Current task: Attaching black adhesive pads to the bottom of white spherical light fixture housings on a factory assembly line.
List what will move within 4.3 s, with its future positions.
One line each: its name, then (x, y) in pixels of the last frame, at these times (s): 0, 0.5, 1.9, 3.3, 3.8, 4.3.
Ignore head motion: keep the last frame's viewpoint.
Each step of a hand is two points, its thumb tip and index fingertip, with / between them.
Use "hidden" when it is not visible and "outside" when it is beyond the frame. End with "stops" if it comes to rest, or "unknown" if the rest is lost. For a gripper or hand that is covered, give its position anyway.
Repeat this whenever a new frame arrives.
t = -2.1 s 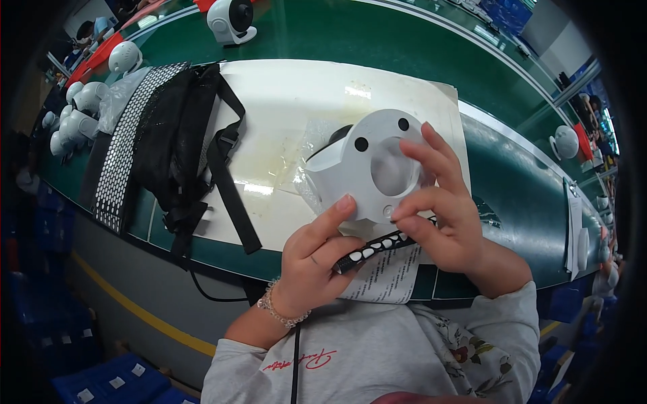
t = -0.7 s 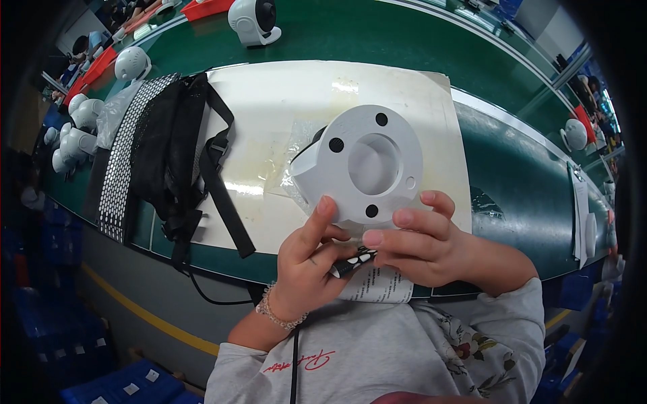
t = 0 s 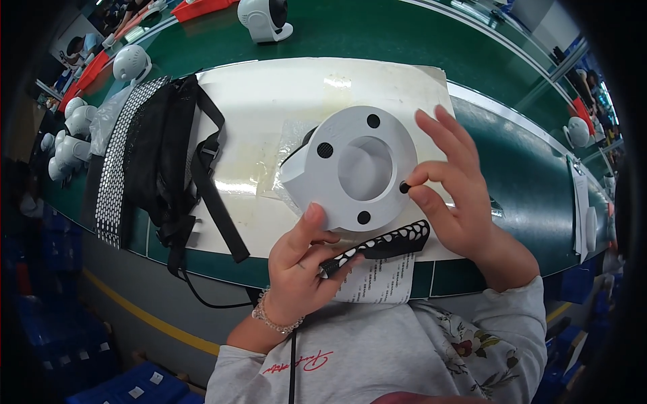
white spherical housing: (349, 170) (351, 172) (543, 121) stops
white spherical housing: (265, 18) (265, 18) (328, 9) (345, 184) stops
black adhesive pad sheet: (379, 247) (377, 256) (373, 259) (359, 259) (359, 257) (361, 263)
left hand: (350, 256)/(335, 250) (350, 263)/(337, 256) (353, 269)/(336, 257) (346, 274)/(326, 256) (335, 265)/(315, 261) (342, 272)/(329, 263)
right hand: (414, 194)/(417, 181) (418, 185)/(402, 163) (345, 40)/(346, 28) (401, 260)/(403, 238) (401, 260)/(405, 240) (403, 255)/(410, 253)

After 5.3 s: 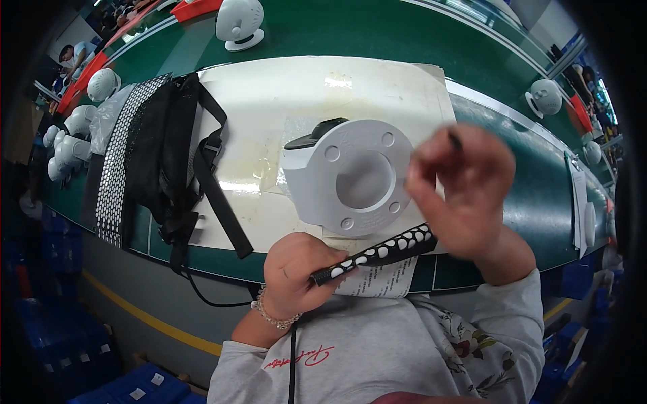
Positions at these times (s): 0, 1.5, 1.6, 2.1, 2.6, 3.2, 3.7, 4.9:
white spherical housing: (349, 177) (358, 171) (355, 171) (361, 168) (368, 165) (363, 172) (358, 172) (484, 53)
white spherical housing: (240, 20) (240, 20) (240, 20) (240, 20) (240, 20) (240, 20) (240, 20) (409, 21)
black adhesive pad sheet: (376, 254) (372, 247) (369, 248) (359, 249) (354, 251) (376, 247) (379, 247) (382, 251)
round black adhesive pad: hidden (364, 211) (360, 217) (358, 219) (365, 215) (359, 220) (355, 220) hidden
left hand: (346, 268)/(339, 258) (344, 256)/(340, 244) (347, 255)/(339, 244) (355, 253)/(335, 244) (358, 258)/(335, 242) (358, 261)/(334, 243) (358, 260)/(331, 246) (356, 268)/(333, 251)
right hand: (410, 194)/(446, 141) (379, 208)/(378, 199) (375, 215)/(377, 210) (372, 227)/(378, 212) (373, 249)/(364, 236) (408, 211)/(409, 201) (420, 214)/(422, 174) (400, 58)/(403, 52)

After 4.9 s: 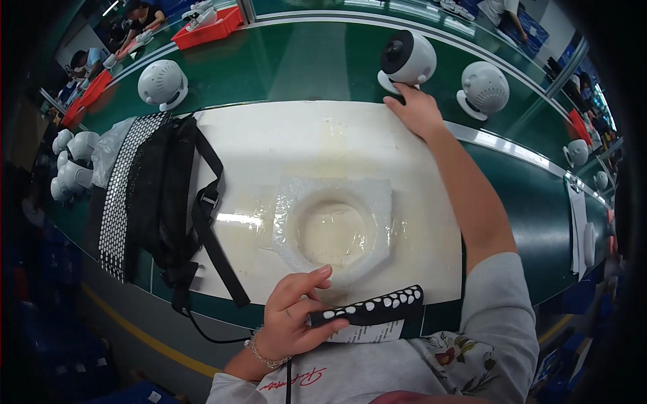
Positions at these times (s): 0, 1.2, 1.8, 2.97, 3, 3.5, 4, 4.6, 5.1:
white spherical housing: (407, 60) (340, 244) (340, 244) (340, 244) (340, 244) (340, 244) (336, 242) (315, 253) (336, 243)
black adhesive pad sheet: (369, 308) (349, 320) (346, 312) (356, 333) (354, 333) (360, 324) (366, 317) (359, 315) (359, 314)
left hand: (344, 321)/(322, 308) (337, 320)/(318, 309) (333, 318)/(325, 308) (337, 322)/(332, 303) (336, 322)/(332, 303) (342, 331)/(331, 306) (341, 315)/(319, 284) (345, 311)/(308, 263) (344, 308)/(317, 267)
right hand: (397, 98)/(401, 91) (373, 335)/(380, 310) (382, 316)/(390, 316) (368, 325)/(376, 328) (364, 326)/(370, 331) (376, 309)/(385, 317) (390, 222)/(385, 178) (340, 241)/(315, 180) (366, 276)/(363, 266)

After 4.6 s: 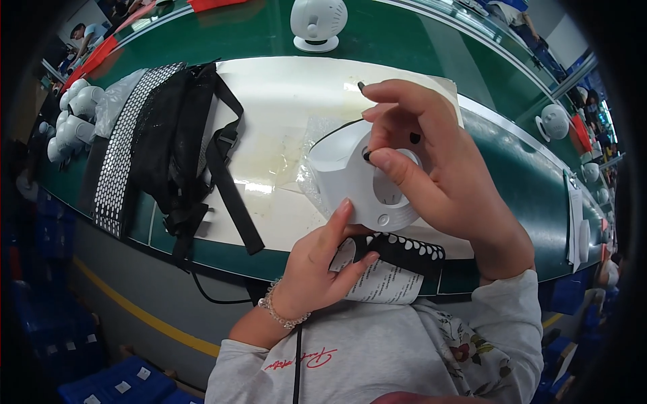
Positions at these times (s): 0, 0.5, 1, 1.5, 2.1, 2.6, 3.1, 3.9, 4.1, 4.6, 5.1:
white spherical housing: (359, 174) (373, 172) (372, 176) (371, 175) (378, 160) stops
black adhesive pad sheet: (392, 255) (391, 254) (388, 263) (384, 263) (397, 259) (389, 257) (389, 256) (375, 253) (388, 252) (390, 241) (387, 239)
left hand: (371, 255)/(346, 189) (370, 253)/(354, 196) (369, 249)/(374, 205) (371, 249)/(372, 203) (369, 259)/(364, 212) (371, 263)/(358, 208) (368, 262)/(363, 226) (356, 259)/(348, 239) (354, 253)/(345, 227) (355, 244)/(333, 185) (341, 242)/(318, 187)
right hand: (386, 160)/(374, 91) (408, 201)/(408, 187) (392, 229)/(400, 223) (395, 231)/(395, 223) (424, 177)/(403, 162) (404, 223)/(405, 196) (410, 248)/(419, 215) (407, 259)/(407, 255) (431, 231)/(437, 226) (436, 175)/(432, 176) (437, 199)/(438, 180)

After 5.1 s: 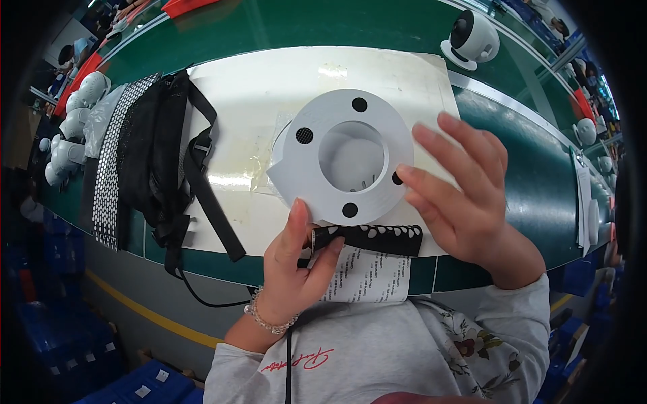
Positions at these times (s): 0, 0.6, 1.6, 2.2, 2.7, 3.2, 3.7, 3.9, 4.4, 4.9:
white spherical housing: (342, 157) (382, 75) (469, 18) stops
white spherical housing: (472, 39) (472, 39) (496, 72) (346, 167) stops
black adhesive pad sheet: (368, 240) (368, 245) (376, 247) (372, 253) (360, 247) (349, 253) (353, 255) (352, 254) (347, 251) (345, 269)
round black adhesive pad: (397, 178) (447, 81) hidden hidden hidden hidden hidden hidden hidden hidden
left hand: (323, 243)/(283, 193) (334, 252)/(282, 197) (336, 256)/(328, 238) (351, 265)/(330, 247) (348, 261)/(323, 232) (337, 260)/(320, 254) (332, 260)/(314, 254) (331, 259)/(312, 254) (329, 256)/(311, 251) (358, 269)/(342, 256)
right hand: (417, 196)/(419, 174) (445, 44)/(422, 44) (508, 68)/(514, 60) (388, 172)/(389, 116) (383, 260)/(394, 229) (392, 253)/(395, 240) (402, 247)/(409, 231) (398, 252)/(410, 229) (402, 245)/(409, 254) (377, 283)/(372, 284)

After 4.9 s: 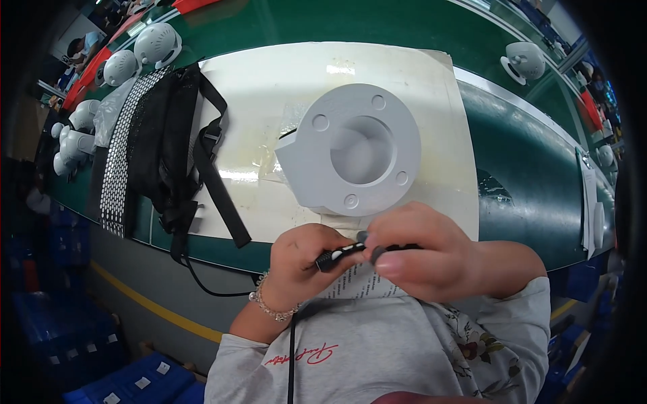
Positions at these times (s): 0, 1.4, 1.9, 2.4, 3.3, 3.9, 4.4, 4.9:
white spherical housing: (352, 149) (346, 154) (336, 159) (338, 153) (338, 149) (352, 149) stops
black adhesive pad sheet: (349, 255) (378, 247) (376, 247) (369, 248) (369, 242) (361, 244) (362, 249) (354, 248)
left hand: (362, 258)/(346, 243) (361, 253)/(337, 246) (362, 253)/(337, 246) (359, 250)/(337, 242) (359, 243)/(338, 236) (358, 246)/(334, 241) (357, 257)/(321, 249) (352, 257)/(323, 249)
right hand: (380, 269)/(376, 264) (392, 115)/(354, 20) (362, 125)/(320, 48) (371, 203)/(379, 193) (376, 200)/(376, 194) (397, 258)/(402, 222) (389, 263)/(391, 232) (392, 262)/(395, 243)

